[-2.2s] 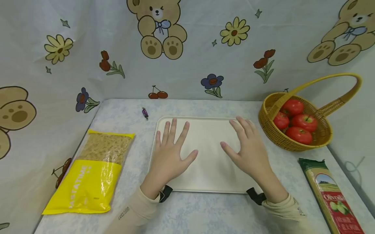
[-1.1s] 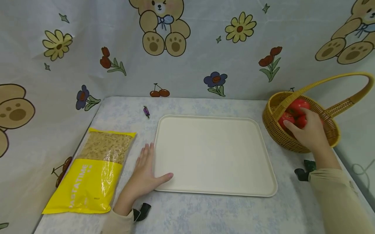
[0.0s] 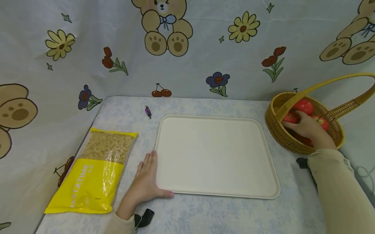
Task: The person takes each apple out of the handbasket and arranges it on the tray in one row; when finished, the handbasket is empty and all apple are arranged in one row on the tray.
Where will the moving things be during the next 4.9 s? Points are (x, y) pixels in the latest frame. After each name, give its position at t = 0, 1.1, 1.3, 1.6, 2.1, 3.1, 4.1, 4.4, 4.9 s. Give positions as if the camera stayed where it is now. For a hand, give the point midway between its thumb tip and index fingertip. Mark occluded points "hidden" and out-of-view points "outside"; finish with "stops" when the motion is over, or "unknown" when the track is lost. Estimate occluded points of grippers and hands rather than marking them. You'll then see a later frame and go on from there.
red apple: (291, 120) (304, 115) (311, 118) (312, 124) (273, 132) (179, 129) (166, 131) stops
right hand: (294, 115) (308, 113) (316, 112) (317, 116) (273, 128) (179, 127) (166, 129) (167, 128) (189, 130)

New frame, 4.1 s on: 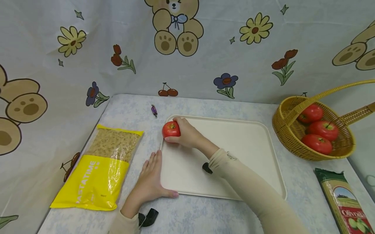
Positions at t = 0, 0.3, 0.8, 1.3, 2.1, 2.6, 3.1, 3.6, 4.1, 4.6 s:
red apple: (317, 144) (317, 144) (317, 144) (317, 144) (317, 144) (317, 142) (314, 141) (322, 138) (308, 137) (268, 129)
right hand: (172, 129) (174, 128) (197, 132) (251, 143) (324, 134) (321, 134) (317, 136) (325, 133) (305, 133) (265, 128)

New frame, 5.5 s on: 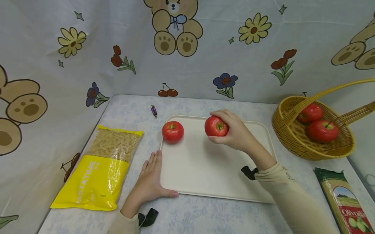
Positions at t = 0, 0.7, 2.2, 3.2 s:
red apple: (216, 127) (198, 134) stops
right hand: (211, 126) (195, 133) (202, 133) (302, 134)

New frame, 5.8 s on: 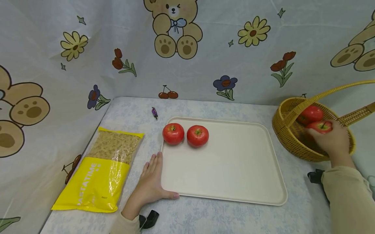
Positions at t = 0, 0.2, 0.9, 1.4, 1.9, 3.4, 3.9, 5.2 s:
red apple with long stem: (321, 129) (326, 128) (326, 133) (275, 144) (233, 138) (222, 137) stops
right hand: (325, 125) (331, 124) (324, 125) (271, 138) (229, 134) (219, 134) (220, 133) (286, 135)

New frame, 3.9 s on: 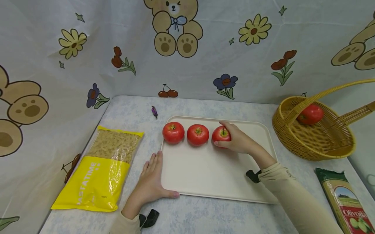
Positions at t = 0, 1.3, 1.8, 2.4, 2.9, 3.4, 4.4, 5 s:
red apple: (311, 114) (311, 114) (311, 114) (310, 114) (307, 114) (307, 115) (314, 125) (315, 128)
right hand: (220, 132) (286, 134) (316, 117) (317, 114) (313, 114) (311, 115) (313, 124) (319, 124)

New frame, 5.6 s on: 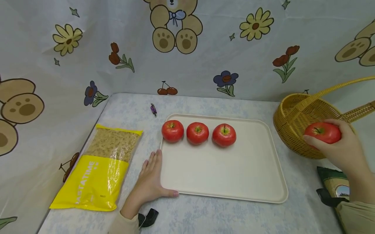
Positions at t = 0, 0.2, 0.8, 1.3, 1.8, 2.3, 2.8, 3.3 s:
red apple: (322, 134) (311, 139) (265, 139) (254, 138) (255, 140) (254, 140) (251, 139) (251, 139)
right hand: (321, 128) (307, 132) (263, 134) (249, 134) (252, 136) (256, 135) (250, 135) (249, 136)

